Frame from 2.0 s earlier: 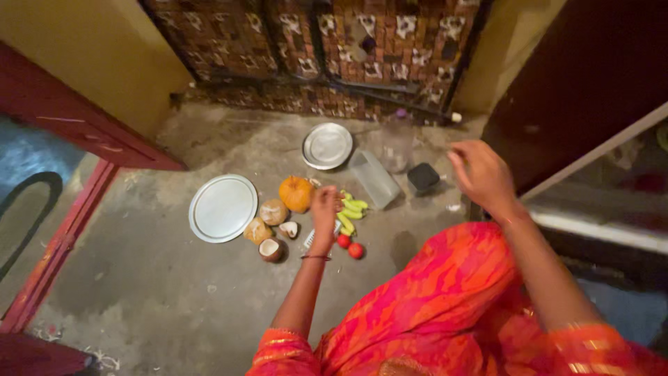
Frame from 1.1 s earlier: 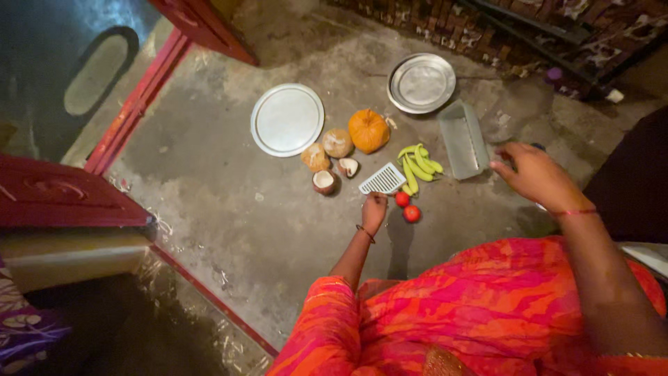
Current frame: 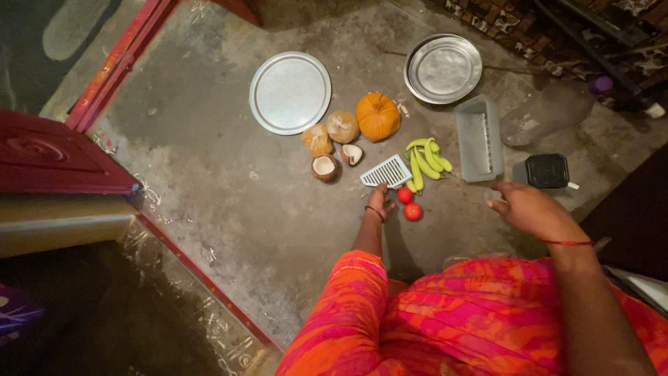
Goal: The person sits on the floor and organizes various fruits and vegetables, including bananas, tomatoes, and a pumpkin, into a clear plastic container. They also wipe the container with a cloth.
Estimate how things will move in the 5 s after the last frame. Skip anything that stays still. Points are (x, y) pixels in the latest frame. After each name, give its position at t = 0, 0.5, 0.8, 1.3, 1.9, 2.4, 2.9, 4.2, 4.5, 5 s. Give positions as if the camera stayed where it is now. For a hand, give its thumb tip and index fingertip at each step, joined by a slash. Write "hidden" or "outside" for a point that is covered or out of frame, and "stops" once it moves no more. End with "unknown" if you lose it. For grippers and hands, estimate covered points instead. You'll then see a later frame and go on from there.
white slotted plastic divider: (386, 172) (384, 175) (382, 177) (354, 200) (350, 201) (344, 204) stops
left hand: (386, 178)/(387, 178) (386, 179)/(387, 179) (383, 173)/(381, 174) (352, 199)/(347, 197) (359, 196)/(355, 200) (488, 179)/(486, 161) (503, 173)/(495, 153) (457, 210)/(475, 185) (403, 159)/(403, 145) (370, 160)/(366, 149)
right hand: (489, 203)/(494, 187) (489, 209)/(494, 193) (491, 210)/(495, 193) (490, 208)/(494, 189) (494, 203)/(500, 187) (525, 189)/(524, 171) (529, 197)/(529, 181) (479, 159)/(485, 170) (479, 154)/(483, 151) (489, 147)/(498, 141)

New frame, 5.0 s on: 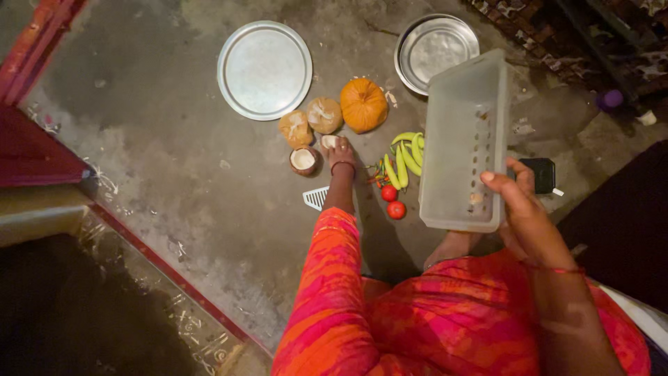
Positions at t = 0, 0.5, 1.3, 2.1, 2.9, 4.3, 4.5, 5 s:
clear plastic container: (464, 144) (473, 138) (513, 159) outside outside outside outside outside
left hand: (353, 153)/(350, 140) (350, 138)/(348, 124) (377, 182)/(366, 164) (393, 177)/(379, 159) (537, 213)/(572, 189) (576, 237)/(601, 210) (646, 258)/outside (659, 245)/outside
right hand: (495, 177)/(501, 161) (495, 185)/(509, 166) (523, 181)/(533, 165) (656, 268)/(590, 210) outside outside outside outside

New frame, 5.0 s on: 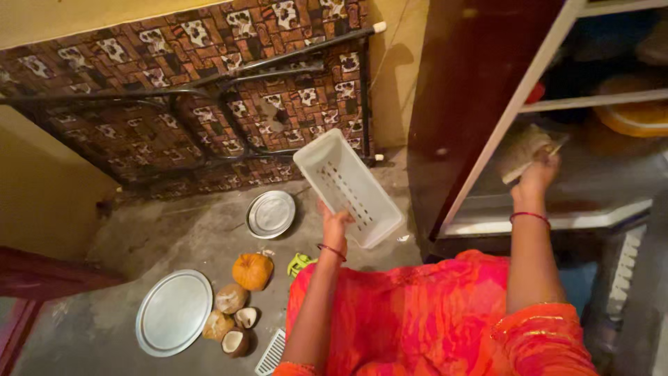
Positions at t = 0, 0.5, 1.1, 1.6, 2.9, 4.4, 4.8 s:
clear plastic container: (348, 188) (353, 195) (302, 221) (296, 296) (234, 275) (217, 263) (214, 260)
beige cloth: (530, 149) (374, 163) (299, 229) (291, 291) (221, 254) (226, 298) (184, 253)
left hand: (348, 215)/(333, 191) (335, 202)/(319, 183) (298, 248)/(274, 229) (288, 306)/(272, 296) (225, 290)/(203, 273) (205, 290)/(183, 269) (202, 297)/(176, 266)
right hand: (532, 146)/(540, 144) (391, 166)/(393, 166) (292, 253)/(288, 236) (297, 313)/(299, 315) (223, 260)/(225, 246) (235, 309)/(219, 313) (202, 273)/(184, 264)

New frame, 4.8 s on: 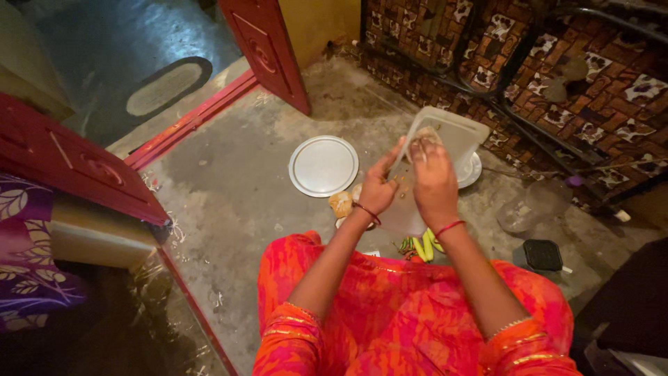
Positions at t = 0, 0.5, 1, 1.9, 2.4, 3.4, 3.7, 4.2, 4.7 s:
clear plastic container: (433, 167) (431, 171) (387, 121) (397, 140) (417, 142) (457, 154) (462, 158) (361, 119) (406, 137)
beige cloth: (426, 140) (403, 194) (454, 192) (441, 156) (435, 160) (433, 203) (440, 200) (431, 187) (454, 160)
left hand: (392, 185)/(403, 143) (392, 184)/(397, 149) (354, 155)/(352, 124) (385, 155)/(364, 127) (390, 151)/(379, 123) (410, 174)/(417, 145) (420, 182)/(433, 159) (348, 138)/(323, 120) (385, 147)/(369, 127)
right hand: (420, 170)/(417, 149) (395, 214)/(392, 208) (422, 211)/(419, 204) (444, 162)/(416, 158) (431, 178)/(442, 160) (390, 202)/(392, 180) (400, 192)/(404, 177) (435, 193)/(441, 187) (450, 156)/(437, 155)

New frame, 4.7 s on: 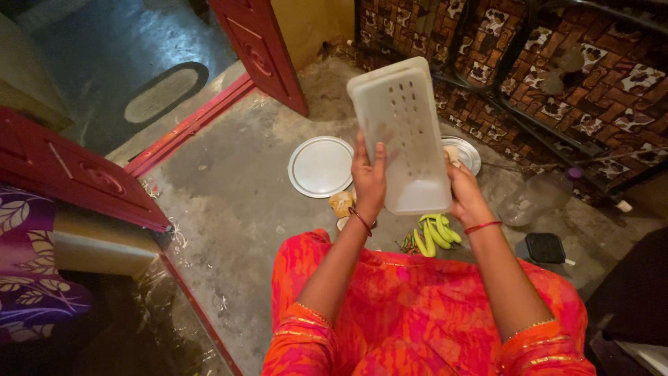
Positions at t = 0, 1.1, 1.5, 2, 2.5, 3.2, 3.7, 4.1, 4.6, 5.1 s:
clear plastic container: (402, 136) (378, 143) (392, 143) (376, 132) (401, 135) (411, 143) (399, 140) (397, 140) (393, 144) (396, 147)
beige cloth: (451, 157) (468, 150) (458, 154) (443, 167) (431, 179) (443, 174) (456, 185) (486, 194) (613, 187) (628, 193)
left hand: (381, 146)/(365, 127) (354, 139)/(370, 151) (362, 138)/(381, 154) (353, 137)/(365, 156) (374, 141)/(381, 160) (384, 145)/(386, 166) (372, 141)/(382, 161) (372, 142)/(379, 164) (371, 146)/(374, 169) (375, 147)/(378, 170)
right hand: (447, 153)/(434, 152) (461, 149)/(466, 141) (452, 148)/(457, 139) (429, 177)/(442, 166) (426, 167)/(426, 157) (433, 167)/(438, 165) (460, 161)/(453, 165) (495, 159)/(488, 171) (644, 157)/(655, 150) outside

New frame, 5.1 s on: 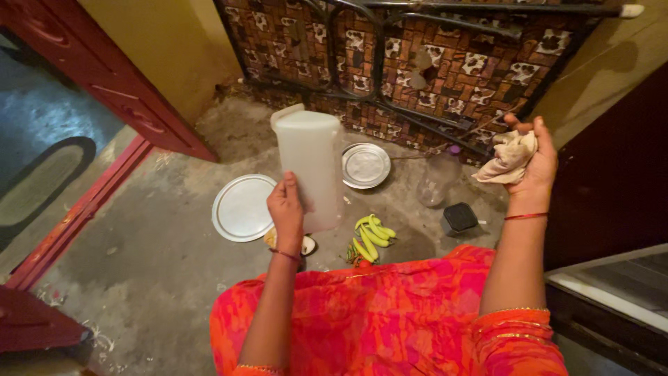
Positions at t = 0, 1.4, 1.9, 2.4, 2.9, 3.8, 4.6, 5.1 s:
clear plastic container: (309, 169) (295, 174) (322, 174) (316, 169) (356, 183) (333, 188) (346, 184) (275, 163)
beige cloth: (507, 157) (376, 186) (353, 178) (344, 187) (394, 151) (371, 158) (390, 163) (327, 197)
left hand: (289, 175)/(300, 196) (256, 181)/(282, 175) (286, 177)/(310, 179) (283, 174)/(298, 182) (329, 187)/(332, 201) (333, 192)/(314, 209) (325, 191)/(318, 212) (251, 175)/(279, 189)
right hand: (545, 122)/(527, 132) (388, 157)/(373, 172) (364, 157)/(360, 149) (339, 185)/(349, 168) (389, 149)/(397, 140) (368, 157)/(372, 144) (407, 146)/(383, 140) (317, 217)/(333, 186)

